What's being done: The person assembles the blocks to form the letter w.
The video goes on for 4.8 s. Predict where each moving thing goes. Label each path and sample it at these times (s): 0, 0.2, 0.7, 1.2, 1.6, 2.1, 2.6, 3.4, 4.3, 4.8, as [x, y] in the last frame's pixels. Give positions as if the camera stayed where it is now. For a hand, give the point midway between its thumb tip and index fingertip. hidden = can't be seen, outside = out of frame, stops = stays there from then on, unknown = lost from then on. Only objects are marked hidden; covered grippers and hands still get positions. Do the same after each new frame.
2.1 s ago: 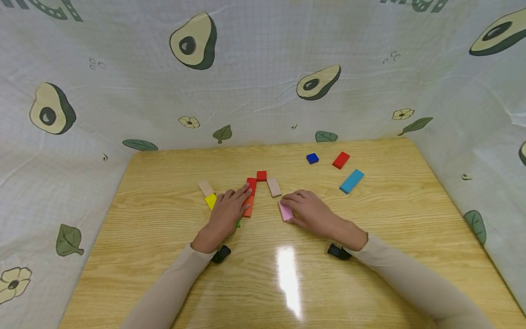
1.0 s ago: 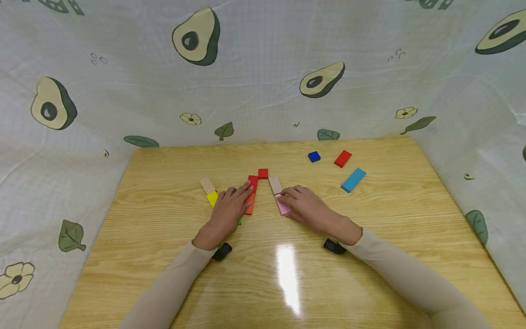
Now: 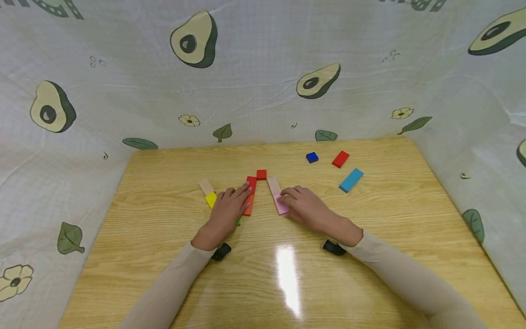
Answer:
small dark blue square block: [312, 157] [312, 157] [312, 157] [312, 157] [312, 157] [312, 157] [312, 157] [313, 157] [305, 178] [301, 203]
left hand: [250, 200] [251, 199] [251, 199] [252, 198] [265, 199] [281, 200] stops
right hand: [283, 210] [286, 210] [295, 207] [306, 204] [314, 196] [319, 179] [319, 163] [317, 158] [310, 180] [306, 206]

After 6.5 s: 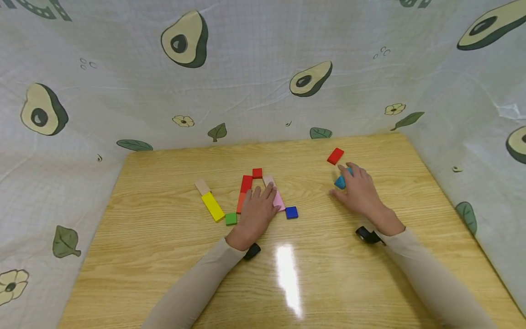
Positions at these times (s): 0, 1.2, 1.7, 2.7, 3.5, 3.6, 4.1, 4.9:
long light blue block: [344, 177] [344, 178] [327, 183] [305, 194] stops
right hand: [338, 179] [346, 179] [329, 186] [306, 197] [304, 198] [305, 196] [330, 169] [338, 157]

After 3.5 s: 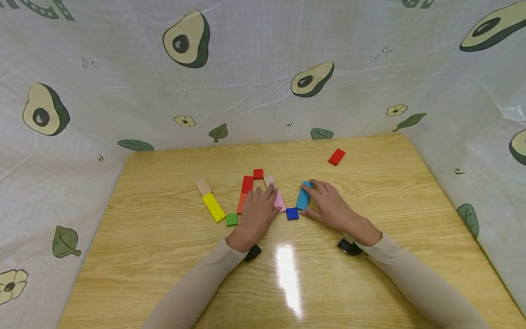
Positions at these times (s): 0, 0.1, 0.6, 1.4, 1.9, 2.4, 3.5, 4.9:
red rectangular block: [336, 157] [336, 157] [336, 157] [335, 158] [335, 158] [331, 160] [310, 172] [311, 173]
right hand: [305, 199] [306, 196] [332, 170] [340, 158] [340, 158] [336, 160] [314, 172] [312, 174]

